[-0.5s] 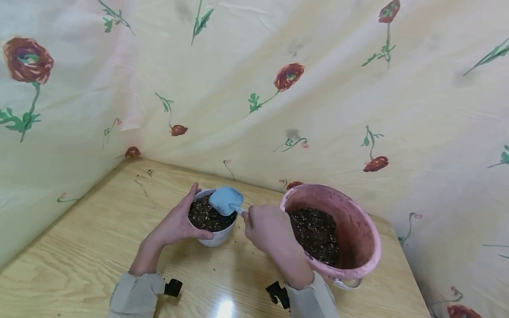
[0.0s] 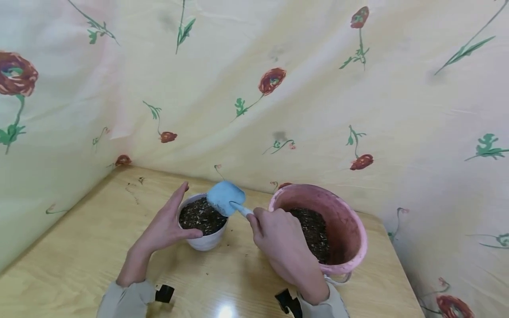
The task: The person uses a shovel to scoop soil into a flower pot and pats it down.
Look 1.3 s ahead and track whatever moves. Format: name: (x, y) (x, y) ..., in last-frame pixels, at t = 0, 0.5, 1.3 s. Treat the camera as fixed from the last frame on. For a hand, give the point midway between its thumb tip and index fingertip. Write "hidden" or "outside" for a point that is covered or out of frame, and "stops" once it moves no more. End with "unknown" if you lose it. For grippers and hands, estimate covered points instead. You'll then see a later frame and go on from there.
small light blue shovel: (230, 201) (273, 214) (308, 232)
left hand: (203, 207) (215, 210) (227, 237)
right hand: (263, 223) (313, 240) (346, 240)

